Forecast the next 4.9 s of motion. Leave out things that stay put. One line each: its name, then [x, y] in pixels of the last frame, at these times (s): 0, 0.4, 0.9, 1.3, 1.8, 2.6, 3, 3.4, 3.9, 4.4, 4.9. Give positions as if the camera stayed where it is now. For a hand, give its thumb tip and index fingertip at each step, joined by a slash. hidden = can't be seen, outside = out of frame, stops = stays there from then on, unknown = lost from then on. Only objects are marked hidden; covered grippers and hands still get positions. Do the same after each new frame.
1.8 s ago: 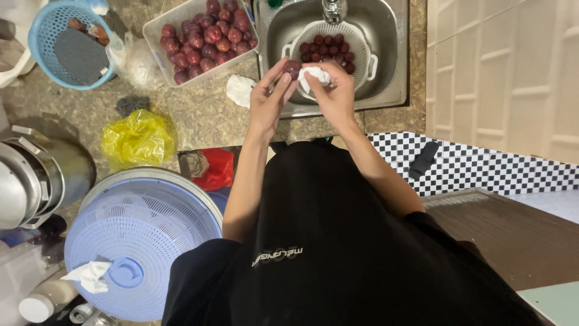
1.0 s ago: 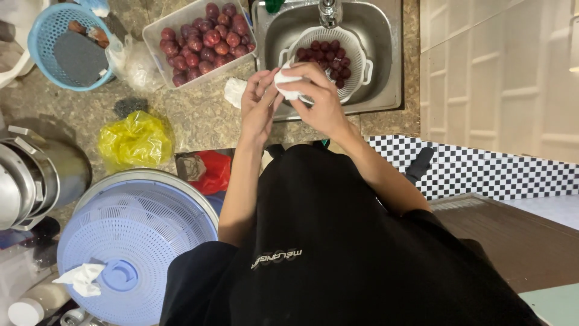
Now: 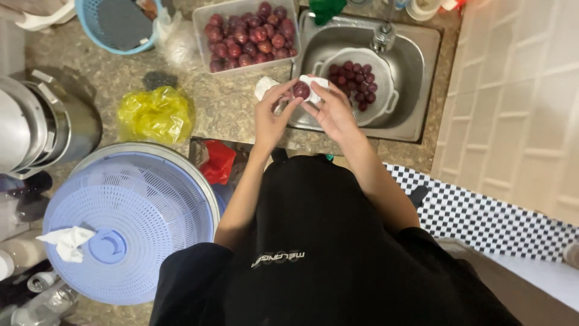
crumpled white paper tissue: [314, 88] [310, 98] [329, 136] [343, 149] [386, 164] [398, 141] [390, 104] [373, 106] [375, 104] [377, 101] [378, 100]
dark red plum: [301, 90] [271, 64] hidden hidden hidden hidden hidden hidden hidden hidden hidden
dark red plum: hidden hidden [328, 97] hidden hidden [365, 111] [367, 105] [349, 99] [356, 104] [370, 106] [365, 99]
left hand: [300, 101]/[295, 79] [272, 73]/[268, 51] [280, 65]/[284, 49] [334, 102]/[337, 99] [334, 103]/[341, 100] [367, 117]/[372, 105] [360, 107]/[365, 94] [347, 107]/[346, 95] [357, 115]/[355, 102] [370, 118]/[355, 88] [362, 113]/[359, 87]
right hand: [316, 85]/[309, 78] [317, 93]/[312, 88] [325, 138]/[322, 129] [337, 149]/[335, 140] [385, 165]/[383, 156] [394, 141]/[399, 124] [392, 105]/[391, 88] [368, 111]/[366, 95] [372, 107]/[374, 90] [384, 98]/[373, 87] [370, 100]/[375, 82]

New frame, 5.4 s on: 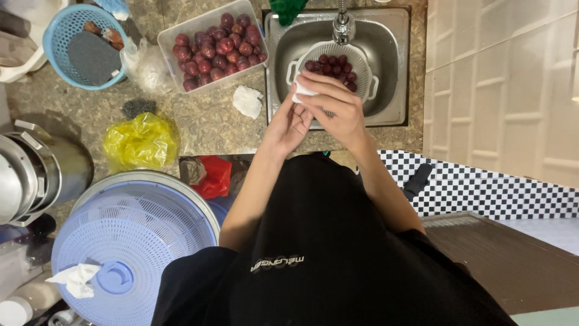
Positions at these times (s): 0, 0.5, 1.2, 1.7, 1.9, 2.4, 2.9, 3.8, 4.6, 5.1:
crumpled white paper tissue: [303, 91] [311, 94] [323, 92] [326, 86] [322, 89] [324, 91] stops
dark red plum: [302, 83] [298, 77] [306, 85] [315, 83] [306, 85] [307, 87] [307, 90] stops
left hand: [292, 87]/[305, 85] [291, 86]/[287, 66] [297, 93]/[304, 73] [309, 98]/[310, 80] [309, 96]/[301, 83] [315, 101]/[306, 72] [310, 103]/[308, 77] [312, 107]/[307, 79] stops
right hand: [303, 102]/[299, 92] [311, 95]/[313, 83] [315, 96]/[318, 80] [331, 80]/[323, 71] [320, 89]/[322, 75] [320, 91]/[322, 76] [317, 94]/[320, 79] stops

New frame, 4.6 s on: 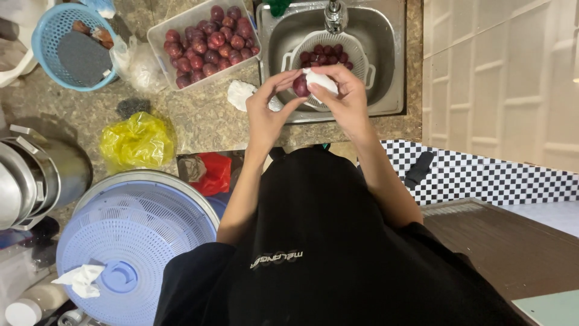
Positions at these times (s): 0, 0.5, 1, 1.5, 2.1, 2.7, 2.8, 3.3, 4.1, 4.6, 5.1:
crumpled white paper tissue: [321, 82] [322, 84] [318, 83] [309, 83] [309, 86] [316, 87] [318, 85] [318, 86] [318, 85] [303, 91] [309, 123]
dark red plum: [301, 85] [302, 85] [295, 77] [291, 74] [292, 77] [296, 83] [299, 84] [305, 84] [299, 84] [278, 84] [201, 67]
left hand: [306, 99]/[294, 69] [307, 99]/[296, 69] [293, 88]/[290, 64] [282, 81]/[293, 75] [281, 78]/[301, 79] [287, 88]/[298, 77] [293, 91]/[299, 76] [312, 98]/[303, 72] [286, 88]/[295, 77] [280, 93]/[271, 73] [213, 63]/[198, 44]
right hand: [311, 88]/[313, 71] [314, 86]/[314, 72] [317, 83]/[316, 70] [300, 92]/[300, 77] [301, 94]/[304, 82] [307, 91]/[310, 73] [311, 85]/[312, 69] [320, 76]/[313, 72] [313, 81]/[311, 67] [296, 88]/[292, 78] [300, 129]/[300, 116]

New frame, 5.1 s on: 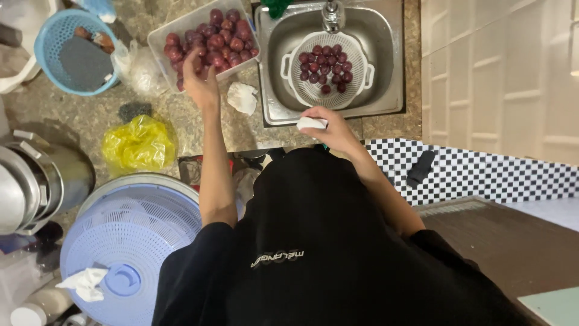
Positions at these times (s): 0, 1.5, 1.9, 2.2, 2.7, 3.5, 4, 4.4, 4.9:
crumpled white paper tissue: [311, 124] [377, 129] [352, 84] [339, 76] [324, 78] [330, 76] [331, 82] [333, 79] [330, 77]
dark red plum: [326, 89] [329, 87] [330, 85] [331, 83] [326, 90] [326, 85] [323, 78] [325, 80] [320, 77]
left hand: [214, 67]/[199, 49] [329, 89]/[326, 85] [334, 97]/[336, 82] [319, 93]/[320, 74] [319, 100]/[317, 76] [323, 98]/[315, 72] [319, 94]/[311, 72] [316, 92]/[313, 67] [314, 91]/[312, 68]
right hand: [302, 131]/[303, 117] [383, 130]/[381, 121] [352, 92]/[357, 79] [342, 79]/[341, 70] [325, 83]/[325, 74] [332, 79]/[334, 73] [329, 86]/[337, 78] [332, 82]/[337, 74] [328, 82]/[333, 71]

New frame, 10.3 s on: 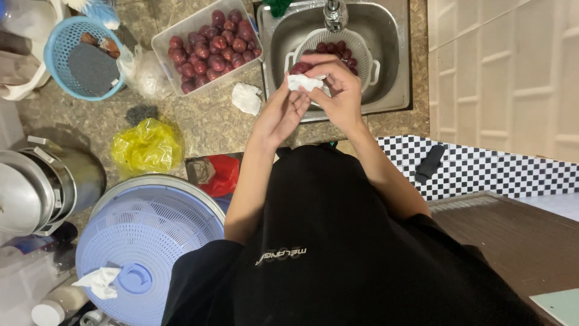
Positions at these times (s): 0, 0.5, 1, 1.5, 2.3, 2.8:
crumpled white paper tissue: [307, 83] [317, 66] [323, 71] [313, 84] [307, 90] [315, 80]
dark red plum: [299, 70] [295, 75] [300, 74] [297, 74] [296, 77] [301, 87]
left hand: [286, 78]/[299, 75] [283, 78]/[300, 78] [287, 80]/[301, 71] [296, 87]/[296, 63] [289, 85]/[298, 66] [303, 100]/[300, 74]
right hand: [306, 86]/[309, 73] [315, 70]/[321, 58] [311, 80]/[318, 54] [311, 88]/[314, 76] [304, 92]/[305, 80] [315, 79]/[313, 69]

